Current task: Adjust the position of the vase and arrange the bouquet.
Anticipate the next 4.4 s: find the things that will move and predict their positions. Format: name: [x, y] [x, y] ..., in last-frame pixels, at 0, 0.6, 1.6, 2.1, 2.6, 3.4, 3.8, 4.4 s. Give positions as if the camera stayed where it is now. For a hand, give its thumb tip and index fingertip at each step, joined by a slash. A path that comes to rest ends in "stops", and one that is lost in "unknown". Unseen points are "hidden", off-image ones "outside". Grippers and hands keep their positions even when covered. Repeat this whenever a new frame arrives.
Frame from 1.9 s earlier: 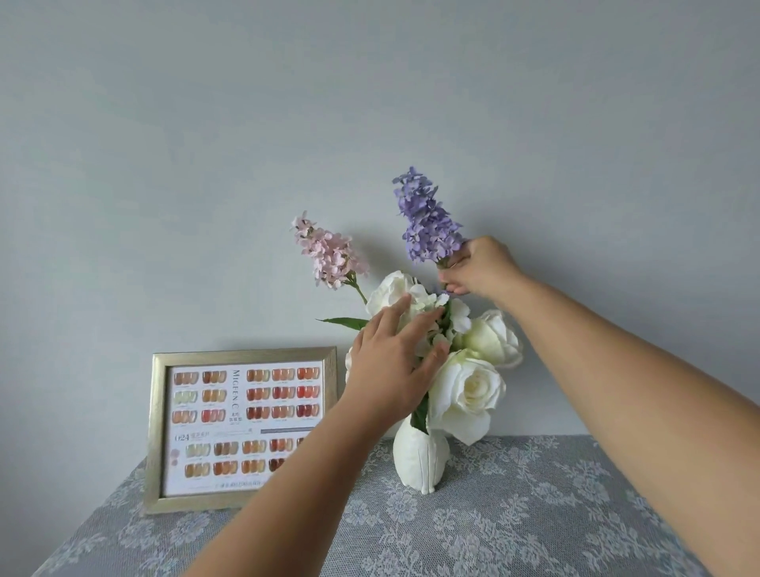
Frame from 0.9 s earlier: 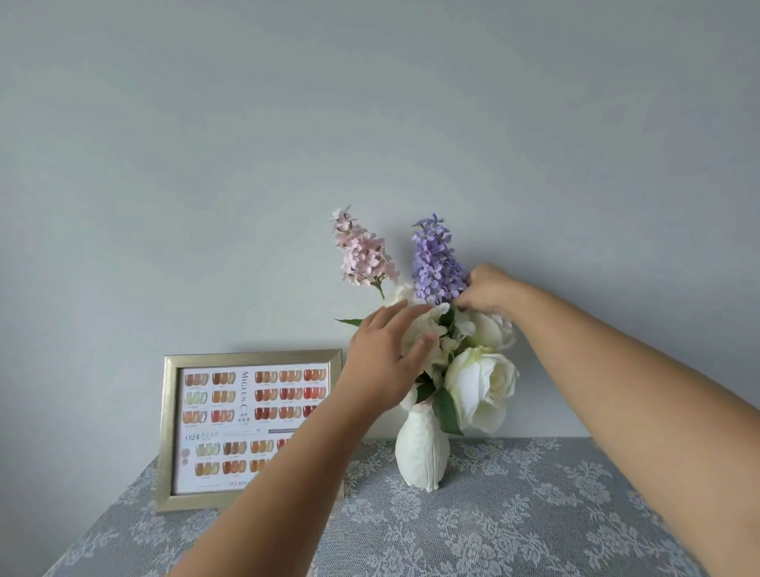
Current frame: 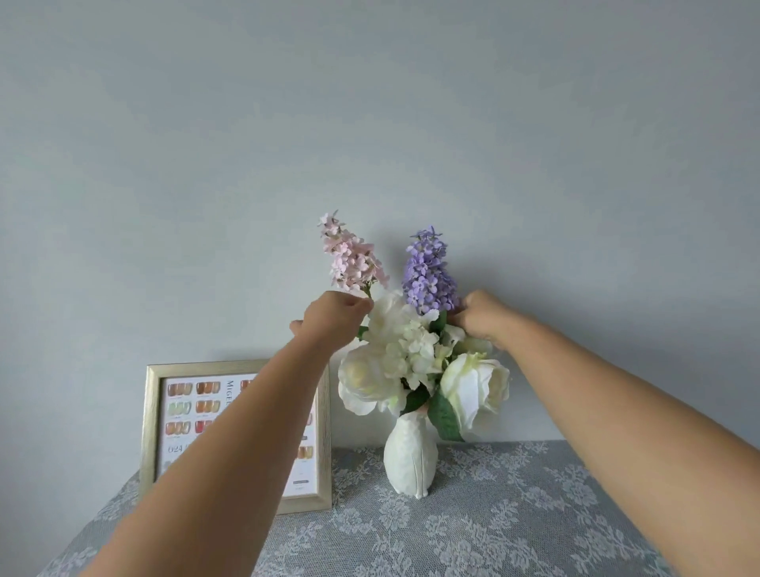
pink lilac stem: [351, 257] [374, 223] [394, 260] [401, 261] [380, 260] stops
left hand: [368, 301]/[369, 319] [386, 266]/[381, 274] [378, 311]/[398, 310] [381, 307]/[388, 314] [371, 295]/[378, 308] [387, 354]/[382, 336] [416, 387]/[369, 357] [380, 369]/[353, 347]
right hand: [432, 321]/[444, 329] [435, 316]/[445, 324] [438, 318]/[452, 330] [444, 311]/[457, 328] [461, 321]/[465, 299] [424, 339]/[431, 306] [376, 349]/[367, 310] [369, 328]/[363, 318]

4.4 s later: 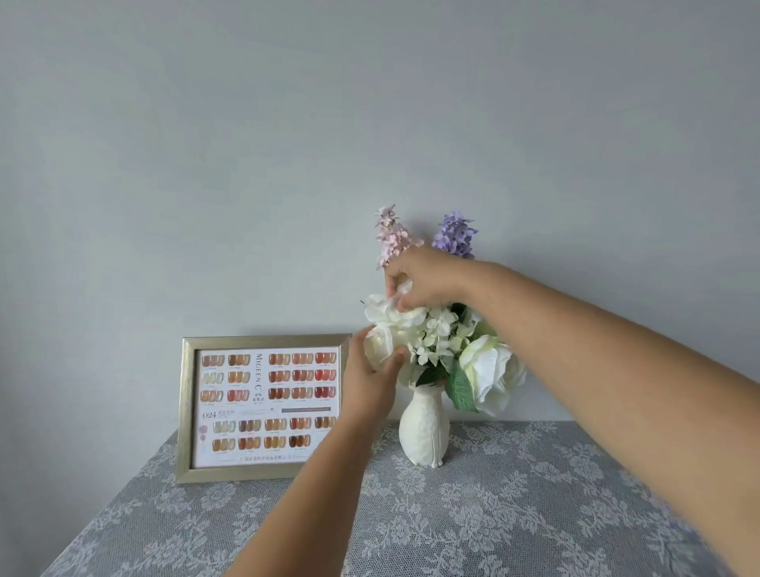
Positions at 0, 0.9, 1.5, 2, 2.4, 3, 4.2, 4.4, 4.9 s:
left hand: [404, 345]/[378, 324] [433, 362]/[382, 320] [424, 376]/[388, 323] [402, 367]/[380, 327] [479, 371]/[408, 315] [437, 382]/[397, 325] [448, 385]/[407, 324] [445, 382]/[401, 325] [460, 386]/[412, 325]
right hand: [394, 306]/[389, 296] [478, 374]/[481, 332] [439, 356]/[443, 338] [536, 315]/[531, 300] [476, 330]/[487, 300] [479, 345]/[481, 341] [472, 365]/[483, 333] [470, 367]/[484, 331] [445, 340]/[457, 308]

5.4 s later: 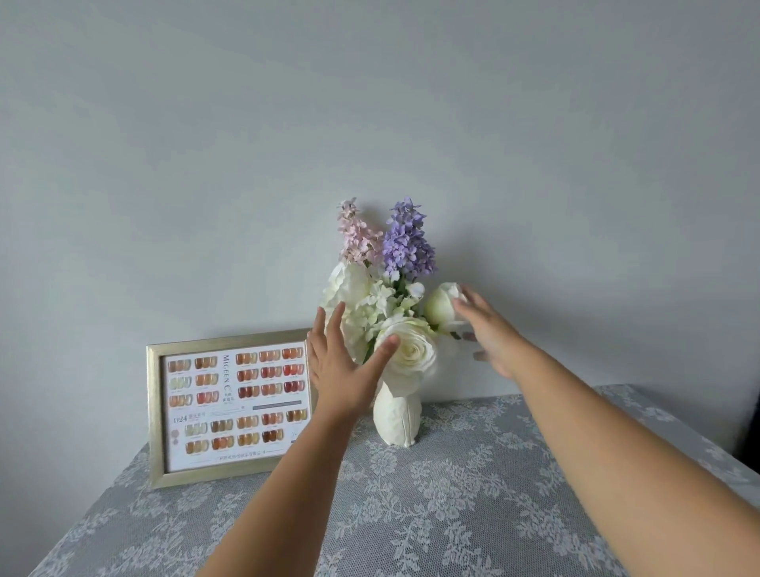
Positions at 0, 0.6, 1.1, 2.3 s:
left hand: [399, 340]/[347, 299] [399, 343]/[363, 299] [352, 384]/[336, 360] [379, 407]/[384, 400]
right hand: [450, 299]/[452, 285] [428, 296]/[425, 276] [449, 394]/[444, 379] [412, 422]/[414, 396]

